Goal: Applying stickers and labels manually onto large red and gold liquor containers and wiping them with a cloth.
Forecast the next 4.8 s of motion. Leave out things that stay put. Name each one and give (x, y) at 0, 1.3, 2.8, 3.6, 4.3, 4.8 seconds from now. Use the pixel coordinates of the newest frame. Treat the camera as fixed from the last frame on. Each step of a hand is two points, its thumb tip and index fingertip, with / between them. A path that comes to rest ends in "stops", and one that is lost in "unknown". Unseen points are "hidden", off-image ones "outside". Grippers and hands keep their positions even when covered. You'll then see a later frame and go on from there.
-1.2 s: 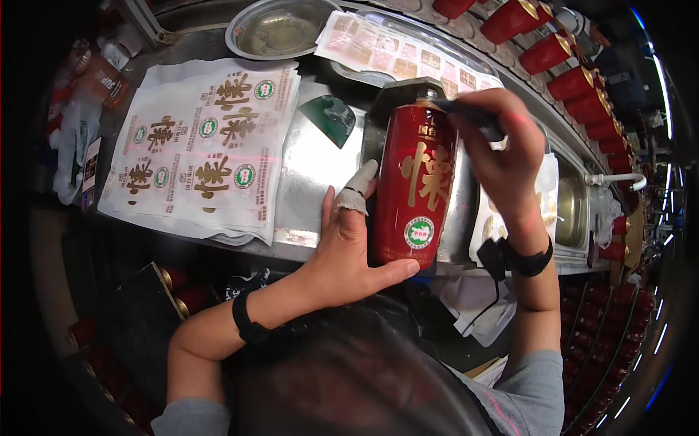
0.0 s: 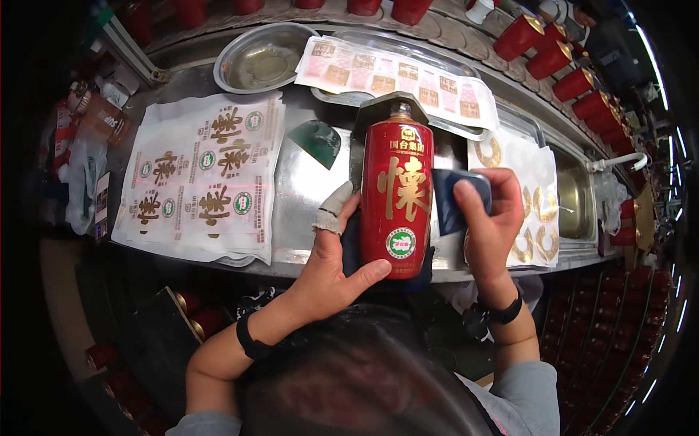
folded dark blue cloth: (459, 198) (436, 266) (416, 305) (427, 252) (435, 210) (407, 284)
left hand: (387, 267)/(343, 185) (387, 273)/(354, 191) (375, 270)/(358, 201) (368, 268)/(356, 209) (394, 275)/(369, 194) (382, 268)/(364, 190)
right hand: (457, 179)/(470, 171) (441, 256)/(453, 249) (411, 302)/(420, 291) (419, 234)/(426, 227) (426, 201)/(437, 188) (416, 268)/(418, 267)

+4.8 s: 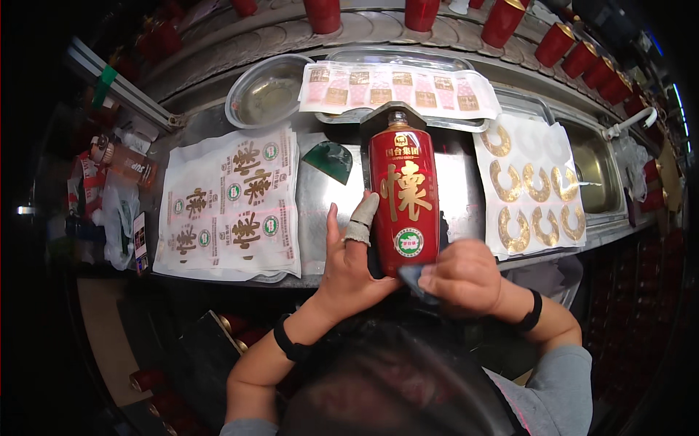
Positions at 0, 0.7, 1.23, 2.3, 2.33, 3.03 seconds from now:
folded dark blue cloth: (419, 281) (441, 252) (465, 275) (458, 286) (457, 286) (448, 286)
left hand: (403, 270)/(371, 200) (404, 267)/(366, 190) (389, 267)/(355, 203) (384, 256)/(354, 200) (384, 257)/(353, 200) (399, 306)/(402, 263)
right hand: (427, 265)/(427, 264) (437, 247)/(455, 237) (459, 238)/(458, 244) (434, 258)/(441, 241) (435, 256)/(441, 241) (424, 252)/(434, 245)

